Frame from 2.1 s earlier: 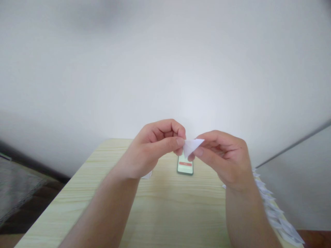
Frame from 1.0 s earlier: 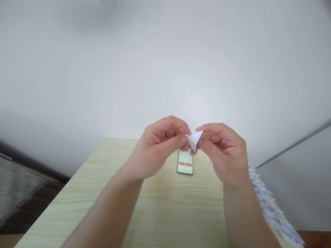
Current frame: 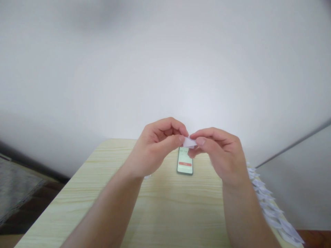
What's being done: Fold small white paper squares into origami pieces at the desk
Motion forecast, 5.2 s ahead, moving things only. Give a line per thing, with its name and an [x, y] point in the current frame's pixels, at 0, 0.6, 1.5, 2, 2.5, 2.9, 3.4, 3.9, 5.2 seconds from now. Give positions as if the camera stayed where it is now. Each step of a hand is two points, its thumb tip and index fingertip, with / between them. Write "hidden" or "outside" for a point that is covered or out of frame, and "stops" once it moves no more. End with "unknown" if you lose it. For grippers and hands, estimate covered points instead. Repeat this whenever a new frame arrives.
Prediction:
left hand: [187, 138]/[188, 137] [192, 138]/[189, 129] [188, 136]/[190, 141] [187, 135]/[188, 139] [185, 140]/[189, 144] [184, 141]/[188, 145] [181, 143]/[186, 146] [180, 144]/[186, 148] [183, 135]/[186, 136]
right hand: [197, 138]/[192, 137] [193, 141]/[192, 141] [191, 140]/[192, 142] [191, 139]/[191, 138] [191, 141]/[192, 143] [193, 143]/[189, 143] [193, 145]/[186, 146] [192, 145]/[187, 145] [191, 146]/[189, 145]

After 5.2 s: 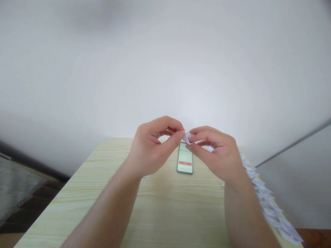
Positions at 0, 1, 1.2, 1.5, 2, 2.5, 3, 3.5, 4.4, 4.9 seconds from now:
folded white paper boat: [187, 137] [192, 133] [193, 134] [193, 135] [192, 135] [192, 135] [189, 132] [191, 139] [186, 133] [184, 129]
left hand: [183, 133]/[186, 135] [190, 135]/[189, 132] [190, 135]/[189, 133] [192, 139]/[190, 137] [191, 138]/[189, 137] [191, 138]/[190, 141] [185, 134]/[181, 140] [183, 130]/[181, 147] [184, 126]/[182, 139] [181, 126]/[186, 129]
right hand: [190, 145]/[189, 144] [195, 139]/[199, 133] [195, 139]/[202, 129] [194, 139]/[200, 129] [192, 140]/[192, 145] [193, 140]/[193, 147] [201, 136]/[200, 139] [202, 143]/[205, 138] [198, 137]/[198, 134] [192, 133]/[191, 130]

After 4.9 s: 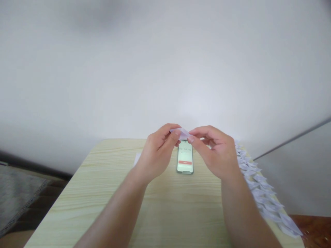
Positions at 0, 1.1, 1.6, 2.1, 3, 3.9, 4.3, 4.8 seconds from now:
folded white paper boat: [182, 134] [180, 151] [186, 193] [243, 172] hidden hidden hidden hidden
white paper square: [138, 159] [138, 159] [138, 159] [138, 159] [138, 159] [145, 166] stops
left hand: [179, 130]/[184, 133] [180, 152]/[180, 148] [187, 202]/[187, 187] [141, 183]/[144, 171] [148, 177]/[147, 173] [141, 173]/[142, 172] [144, 178]/[147, 176] [140, 177]/[147, 166]
right hand: [191, 139]/[190, 135] [187, 152]/[185, 152] [195, 193]/[192, 195] [243, 177]/[240, 177] [199, 189]/[197, 188] [156, 180]/[156, 178] [158, 183]/[156, 182] [165, 188]/[173, 161]

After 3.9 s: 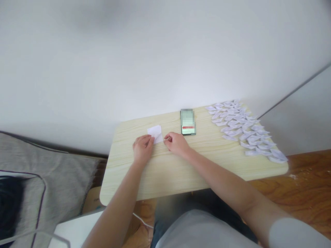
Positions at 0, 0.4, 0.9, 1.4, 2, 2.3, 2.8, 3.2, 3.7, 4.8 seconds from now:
white paper square: [155, 134] [155, 134] [152, 128] [183, 148] [185, 167] [184, 164] [185, 163] stops
left hand: [153, 138]/[154, 138] [155, 141]/[158, 140] [148, 133]/[150, 127] [182, 161]/[185, 160] [186, 179]/[185, 170] [179, 174]/[180, 168] [175, 171]/[176, 166] [179, 174]/[182, 166] [181, 169]/[183, 164] [181, 168]/[182, 163]
right hand: [165, 141]/[165, 140] [167, 143]/[165, 142] [169, 141]/[172, 123] [191, 162]/[186, 154] [194, 174]/[192, 174] [187, 164]/[187, 163] [186, 161]/[188, 162] [185, 160]/[187, 162] [189, 160]/[189, 151] [191, 159]/[189, 160]

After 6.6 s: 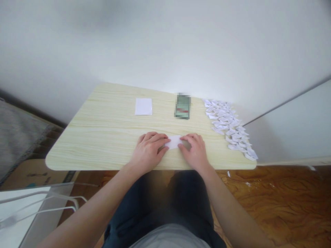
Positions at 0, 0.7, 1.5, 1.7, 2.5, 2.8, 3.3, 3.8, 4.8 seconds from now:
white paper square: [173, 142] [173, 138] [169, 122] [170, 122] [184, 73] [194, 42] [197, 48] [197, 34] [198, 40]
left hand: [167, 147]/[171, 141] [168, 141]/[173, 135] [167, 122]/[169, 122] [167, 120]/[169, 119] [180, 64]/[181, 71] [184, 39]/[182, 44] [185, 46]/[187, 37] [185, 47]/[188, 39] [186, 46]/[181, 41]
right hand: [180, 145]/[180, 139] [177, 146]/[175, 137] [176, 127]/[169, 121] [174, 123]/[170, 121] [189, 67]/[190, 71] [199, 53]/[203, 54] [205, 54]/[204, 44] [200, 52]/[200, 42] [201, 46]/[208, 57]

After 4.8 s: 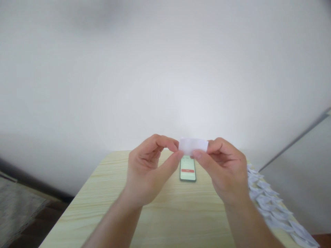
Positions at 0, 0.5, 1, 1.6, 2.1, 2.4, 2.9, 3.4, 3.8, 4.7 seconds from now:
white paper square: [192, 147] [192, 147] [191, 149] [190, 150] [189, 150] [190, 152] [186, 161] [188, 156] [189, 158] [188, 161]
left hand: [182, 154]/[177, 153] [183, 154]/[176, 151] [182, 153]/[178, 141] [180, 151]/[179, 150] [180, 151]/[179, 152] [182, 151]/[181, 155] [186, 155]/[186, 158] [185, 156]/[184, 160] [186, 157]/[187, 161] [184, 156]/[180, 163]
right hand: [197, 152]/[206, 159] [195, 154]/[206, 160] [195, 155]/[203, 153] [196, 151]/[194, 150] [197, 151]/[197, 151] [192, 154]/[191, 152] [184, 159]/[185, 166] [189, 156]/[189, 158] [193, 154]/[190, 156] [192, 157]/[192, 161]

